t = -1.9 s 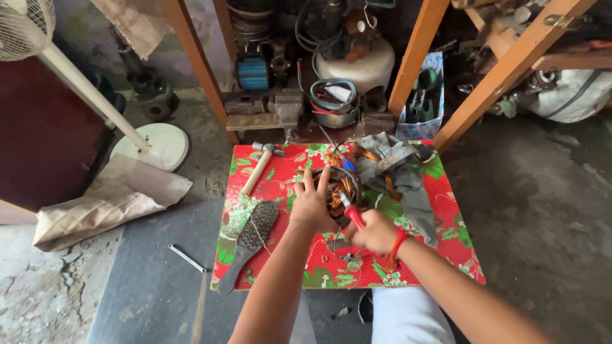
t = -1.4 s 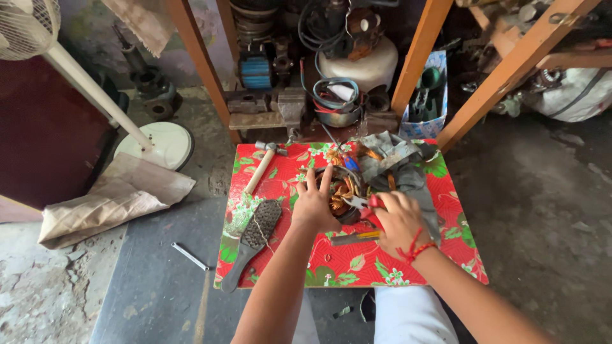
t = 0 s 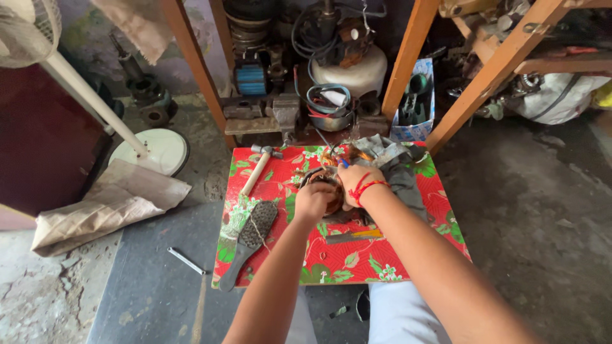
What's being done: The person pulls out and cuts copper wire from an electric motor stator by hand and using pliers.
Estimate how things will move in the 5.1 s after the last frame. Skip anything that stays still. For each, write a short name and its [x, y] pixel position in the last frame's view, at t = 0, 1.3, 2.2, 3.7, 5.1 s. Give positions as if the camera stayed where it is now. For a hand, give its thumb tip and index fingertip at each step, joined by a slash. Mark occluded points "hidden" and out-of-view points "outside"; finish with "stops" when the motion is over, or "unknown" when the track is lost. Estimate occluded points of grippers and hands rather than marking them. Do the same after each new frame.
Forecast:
red-handled pliers: hidden hidden [406, 225] [360, 211] [356, 211]
right hand: [348, 207]/[346, 167] [348, 209]/[349, 168] [399, 225]/[414, 233] [377, 195]/[367, 194] [364, 191]/[351, 192]

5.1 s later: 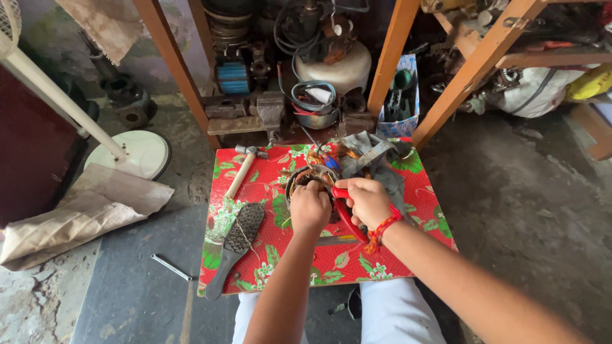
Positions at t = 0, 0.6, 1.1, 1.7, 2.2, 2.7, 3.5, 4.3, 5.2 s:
red-handled pliers: [344, 205] [350, 208] [349, 204] [344, 208] [349, 210] [349, 219] [350, 203] [346, 205] [354, 209]
left hand: [320, 191]/[320, 192] [325, 196]/[322, 192] [323, 194]/[318, 194] [327, 223]/[318, 159] [322, 226]/[314, 158] [321, 225]/[312, 158] [322, 225]/[313, 158] [322, 223]/[313, 157] [322, 225]/[309, 160]
right hand: [351, 185]/[338, 187] [343, 213]/[345, 201] [357, 219]/[345, 207] [347, 237]/[353, 235] [362, 237]/[365, 209] [361, 240]/[352, 231] [349, 192]/[348, 200] [344, 231]/[339, 227] [360, 209]/[360, 206]

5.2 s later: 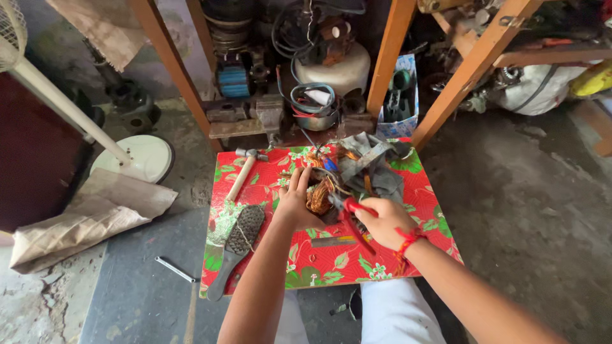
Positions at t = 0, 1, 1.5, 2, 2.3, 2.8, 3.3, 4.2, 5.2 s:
red-handled pliers: [353, 214] [345, 213] [346, 215] [332, 195] [335, 201] [349, 221] [346, 214] [351, 217] [334, 211]
right hand: [358, 213]/[358, 211] [353, 224]/[348, 227] [355, 220]/[353, 226] [341, 202]/[343, 199] [338, 209]/[341, 199] [360, 235]/[340, 227] [357, 235]/[355, 227] [367, 230]/[336, 227] [345, 238]/[337, 225]

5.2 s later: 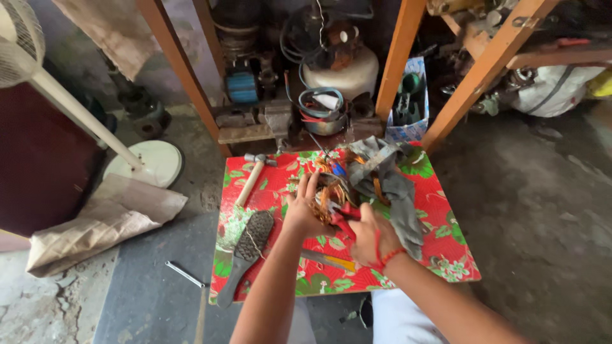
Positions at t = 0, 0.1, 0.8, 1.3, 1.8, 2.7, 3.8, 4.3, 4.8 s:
red-handled pliers: [345, 216] [352, 211] hidden hidden [401, 210] stops
left hand: [333, 235]/[316, 169] [333, 235]/[315, 169] [336, 234]/[319, 168] [337, 223]/[329, 191] [336, 197]/[335, 187] [333, 210]/[337, 197] [340, 199]/[330, 196] [328, 222]/[341, 205] [327, 205]/[324, 203]
right hand: [356, 243]/[348, 230] [365, 234]/[355, 216] [339, 216]/[351, 167] [340, 226]/[348, 165] [339, 225]/[352, 163] [342, 228]/[351, 164] [341, 230]/[351, 165] [343, 227]/[352, 169] [326, 229]/[351, 166]

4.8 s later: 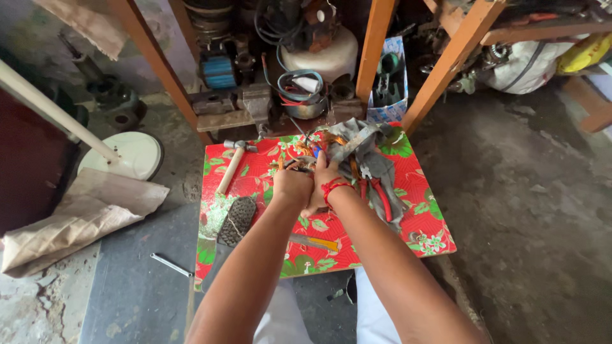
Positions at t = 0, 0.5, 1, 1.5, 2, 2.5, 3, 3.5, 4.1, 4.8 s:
left hand: [306, 189]/[303, 187] [307, 184]/[306, 184] [308, 192]/[307, 190] [311, 192]/[312, 179] [282, 187]/[285, 161] [312, 194]/[289, 157] [309, 185]/[275, 160] [308, 190]/[274, 158] [314, 195]/[286, 160] [304, 187]/[279, 166]
right hand: [305, 213]/[328, 149] [303, 213]/[323, 146] [307, 203]/[314, 149] [307, 198]/[314, 151] [296, 208]/[315, 145] [304, 195]/[309, 163] [311, 161]/[303, 174] [315, 164]/[312, 182] [288, 171]/[297, 163] [364, 213]/[378, 196]

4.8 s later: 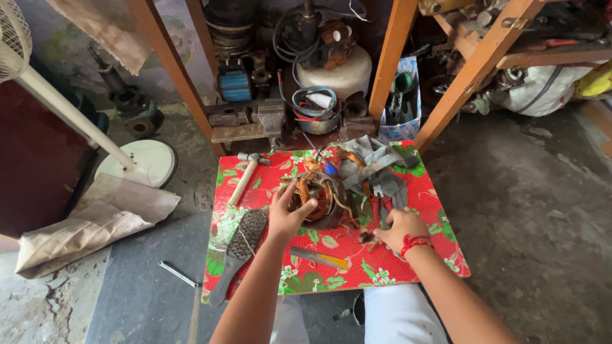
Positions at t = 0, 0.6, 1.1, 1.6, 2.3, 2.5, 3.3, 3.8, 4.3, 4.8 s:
red-handled pliers: [382, 207] [407, 193] [327, 241] [329, 239] [318, 233] [325, 233] [346, 220] [348, 220] [346, 222] [340, 215]
left hand: [317, 204]/[293, 182] [311, 211]/[302, 206] [314, 210]/[309, 202] [313, 211]/[308, 202] [319, 210]/[314, 199] [322, 209]/[316, 199] [336, 228]/[347, 207] [321, 240]/[302, 170] [322, 233]/[300, 170] [325, 234]/[301, 166]
right hand: [376, 232]/[390, 216] [402, 214]/[400, 205] [344, 260]/[312, 234] [353, 251]/[313, 233] [339, 242]/[307, 225] [354, 234]/[318, 224] [345, 255]/[370, 207] [374, 245]/[370, 227] [371, 249]/[357, 226] [363, 233]/[363, 223]

